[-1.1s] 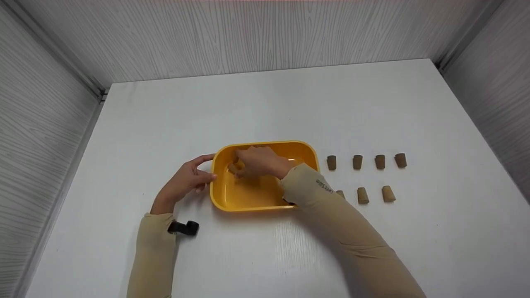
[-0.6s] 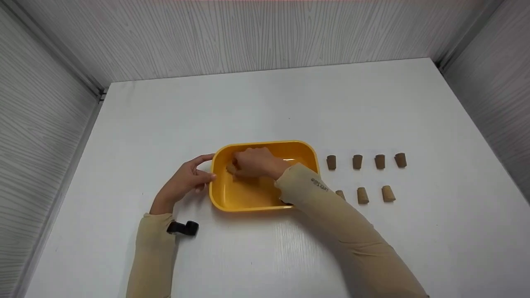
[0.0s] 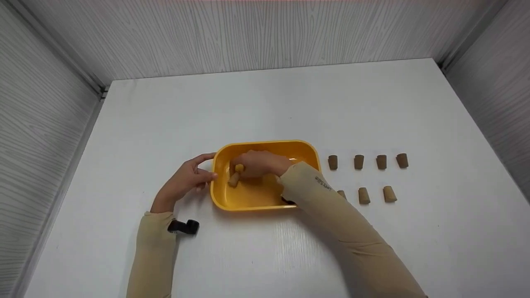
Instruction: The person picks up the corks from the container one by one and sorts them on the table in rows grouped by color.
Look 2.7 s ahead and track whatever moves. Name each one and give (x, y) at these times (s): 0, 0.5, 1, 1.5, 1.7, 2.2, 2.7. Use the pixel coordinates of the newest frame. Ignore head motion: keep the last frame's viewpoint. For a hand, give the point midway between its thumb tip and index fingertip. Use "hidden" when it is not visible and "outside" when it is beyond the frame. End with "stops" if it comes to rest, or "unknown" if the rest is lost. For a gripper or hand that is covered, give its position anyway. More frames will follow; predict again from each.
light tan cork: (234, 180) (229, 178) (230, 181) (230, 180) (228, 180) (228, 174) (234, 150)
right hand: (229, 175) (231, 174) (228, 175) (230, 179) (228, 179) (225, 171) (232, 148)

